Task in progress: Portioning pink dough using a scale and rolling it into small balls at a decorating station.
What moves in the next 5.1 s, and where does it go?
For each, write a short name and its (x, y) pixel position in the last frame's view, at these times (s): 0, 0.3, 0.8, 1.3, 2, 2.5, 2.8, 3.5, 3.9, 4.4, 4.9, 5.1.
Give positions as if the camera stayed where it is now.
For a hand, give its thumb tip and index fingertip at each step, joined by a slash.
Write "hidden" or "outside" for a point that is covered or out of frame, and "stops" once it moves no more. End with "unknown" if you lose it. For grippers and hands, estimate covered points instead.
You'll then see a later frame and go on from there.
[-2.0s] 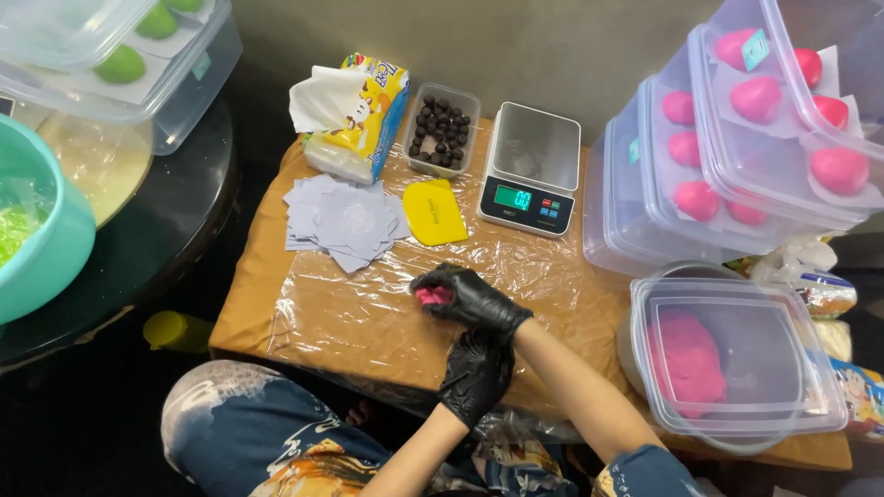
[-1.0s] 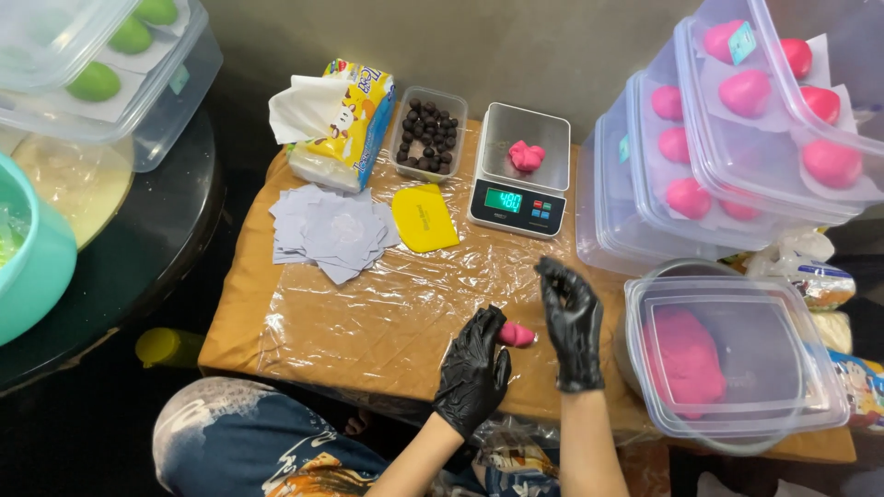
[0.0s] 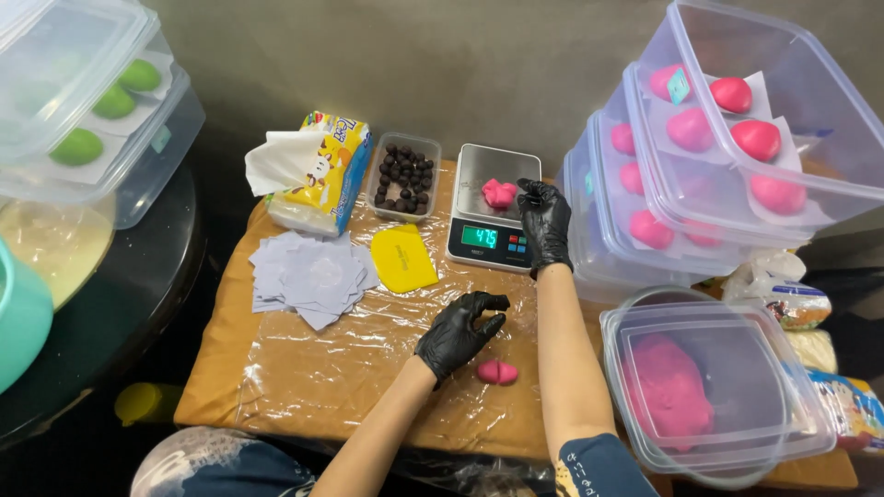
pink dough chunk: (497, 371) (503, 373) (487, 367) (459, 358) (421, 346) stops
small pink dough piece: hidden hidden (520, 364) (516, 350) (498, 396) (499, 401) (487, 398) (504, 338) (535, 211) (522, 209) stops
left hand: (503, 318)/(507, 300) (491, 358)/(499, 331) (490, 371)/(490, 359) (470, 371)/(468, 328) (486, 384)/(489, 379) (487, 400)/(485, 401) (471, 396)/(463, 399) (452, 382)/(452, 376) (461, 388)/(465, 380) (454, 382)/(460, 370) (439, 379)/(437, 371) (435, 377)/(436, 368)
right hand: (521, 196)/(520, 182) (509, 335)/(501, 315) (513, 373)/(520, 353) (508, 362)/(513, 345) (501, 397)/(494, 382) (494, 400)/(487, 394) (478, 399)/(475, 394) (506, 352)/(490, 326) (528, 214)/(538, 206) (520, 257)/(526, 241) (449, 386)/(445, 361) (450, 384)/(448, 360)

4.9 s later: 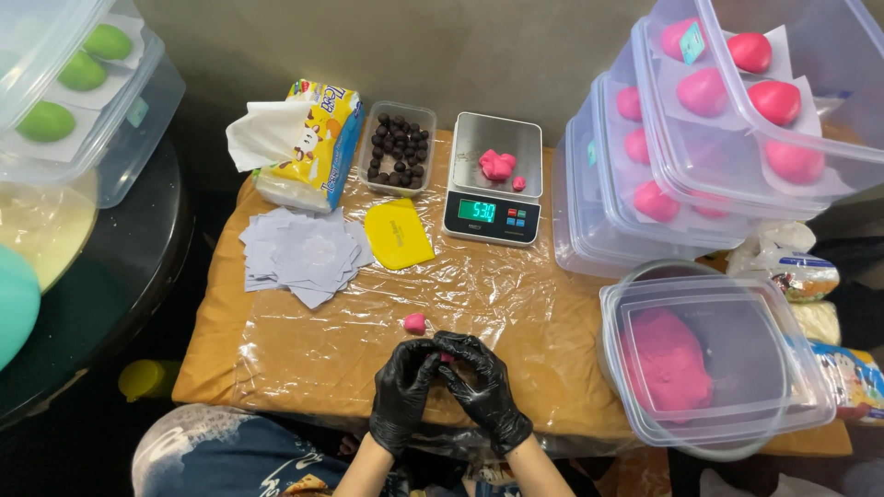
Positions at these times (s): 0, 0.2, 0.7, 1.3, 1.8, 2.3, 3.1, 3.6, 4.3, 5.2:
small pink dough piece: (519, 182) (519, 182) (520, 185) (500, 221) (452, 352) (447, 354) (448, 364) (504, 259) (515, 182) (515, 182)
pink dough strip: (445, 356) (438, 351) (417, 338) (391, 322) stops
left hand: (433, 357)/(431, 349) (429, 355)/(430, 347) (402, 350)/(404, 322) (417, 351)/(414, 328) (439, 362)/(442, 342) (438, 358)/(438, 343) (446, 368)/(442, 358) (430, 358)/(430, 346) (435, 359)/(434, 348) (418, 356)/(414, 341)
right hand: (442, 365)/(438, 340) (444, 363)/(441, 339) (523, 193)/(527, 181) (505, 219)/(502, 211) (449, 356)/(449, 342) (448, 359)/(446, 346) (442, 367)/(446, 362) (503, 269)/(505, 251) (527, 216)/(536, 200) (444, 374)/(440, 357)

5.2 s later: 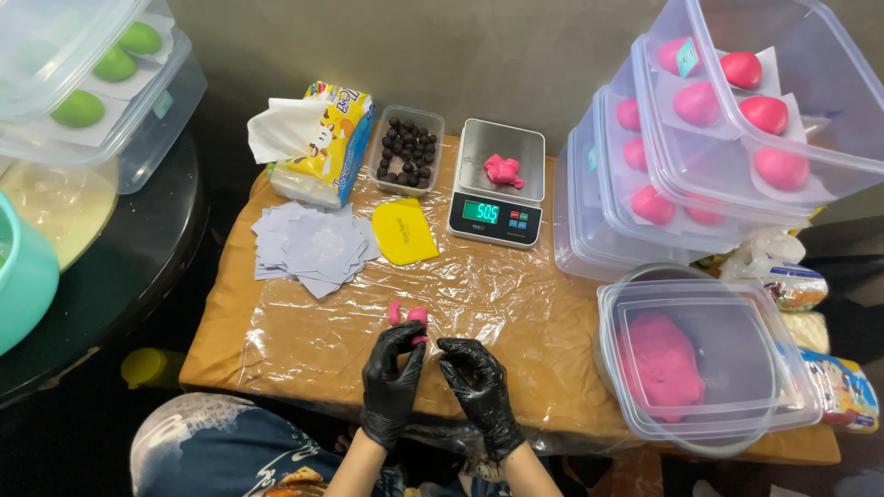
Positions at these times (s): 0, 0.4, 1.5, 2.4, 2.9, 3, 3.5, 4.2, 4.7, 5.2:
small pink dough piece: (518, 182) (518, 182) hidden (535, 203) hidden hidden hidden hidden hidden hidden
tiny pink dough scrap: (418, 340) (401, 335) (358, 323) (358, 323) (358, 323) (358, 323) (358, 323) hidden hidden hidden
left hand: (420, 342)/(417, 327) (369, 325)/(373, 304) (458, 366)/(461, 354) (406, 339)/(408, 329) (409, 339)/(406, 326) (408, 340)/(404, 326) (404, 341)/(399, 338) (372, 313)/(372, 302) (384, 316)/(381, 296) (368, 325)/(366, 302)
right hand: (444, 361)/(441, 344) (517, 229)/(516, 223) (463, 367)/(462, 355) (529, 206)/(539, 198) (529, 191)/(528, 179) (532, 210)/(532, 195) (463, 336)/(458, 324) (415, 306)/(418, 290) (401, 318)/(407, 302) (423, 311)/(416, 296)

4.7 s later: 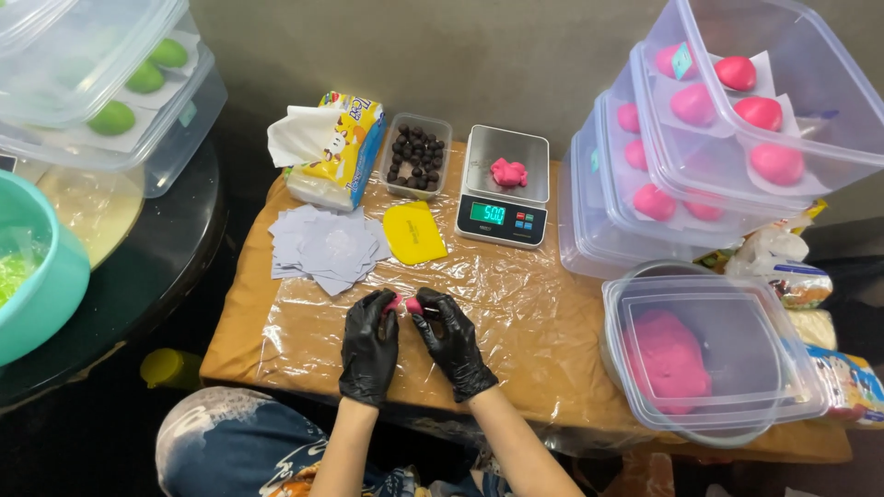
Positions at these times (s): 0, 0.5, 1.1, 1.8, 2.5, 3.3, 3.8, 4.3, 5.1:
large pink dough lump: (508, 173) (508, 173) (508, 173) (507, 170) (493, 298) (501, 327) (491, 329) (489, 314) (500, 310)
left hand: (395, 313)/(392, 294) (379, 320)/(378, 298) (372, 321)/(374, 301) (364, 319)/(375, 301) (364, 318)/(379, 303) (384, 322)/(387, 306) (385, 323)/(391, 307) (380, 326)/(386, 309) (445, 379)/(453, 358)
right hand: (411, 314)/(417, 298) (433, 308)/(426, 292) (469, 278)/(462, 260) (496, 172)/(508, 163) (505, 290)/(497, 286) (494, 336)/(493, 312) (481, 341)/(486, 307) (475, 307)/(470, 299) (485, 308)/(504, 281)

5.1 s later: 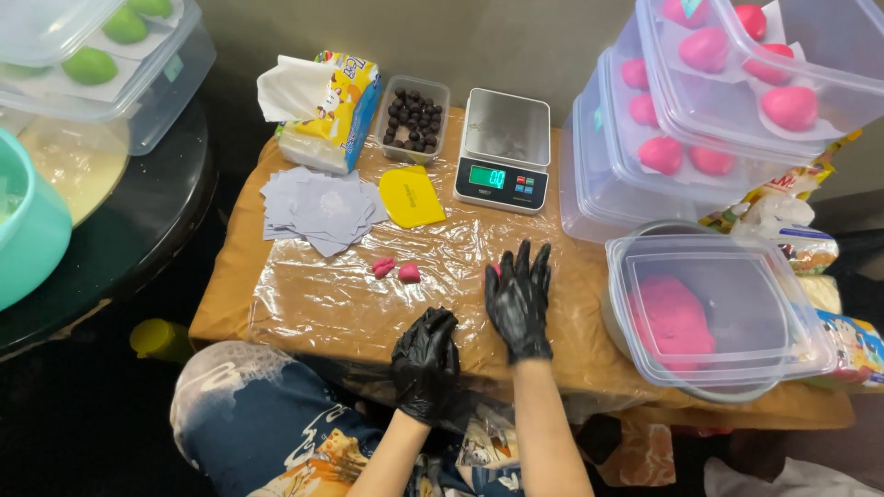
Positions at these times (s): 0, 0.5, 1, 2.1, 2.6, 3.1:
large pink dough lump: (500, 275) (501, 279) (499, 291) (514, 304) (517, 295) (504, 308)
right hand: (485, 271)/(505, 244) (473, 278)/(507, 242) (471, 307)/(511, 266) (488, 312)/(537, 280) (494, 296)/(543, 265) (477, 317)/(525, 279)

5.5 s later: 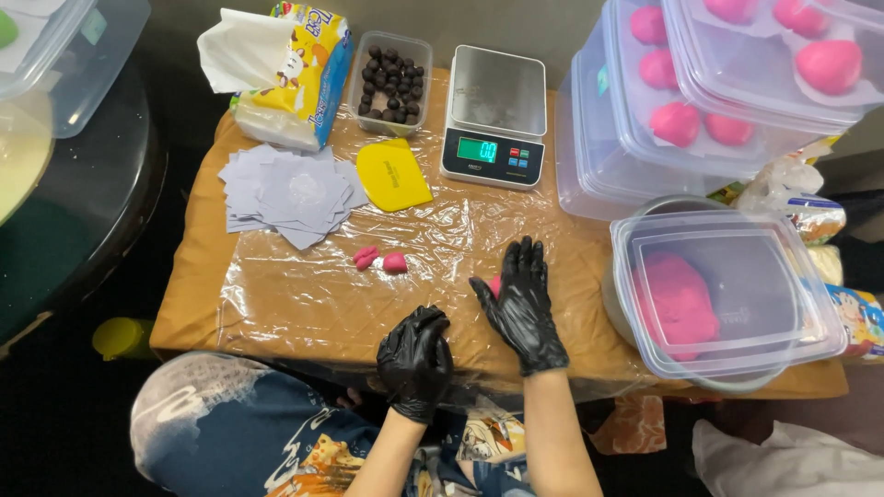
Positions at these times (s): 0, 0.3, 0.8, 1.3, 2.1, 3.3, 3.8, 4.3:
large pink dough lump: (500, 286) (486, 320) (494, 309) (475, 298) (467, 314) (491, 277) (476, 277) (482, 284)
right hand: (470, 289)/(509, 245) (475, 331)/(478, 285) (475, 322)/(492, 274) (464, 306)/(460, 263) (459, 317)/(456, 277) (468, 278)/(493, 247) (466, 281)/(468, 245) (494, 277)/(495, 239)

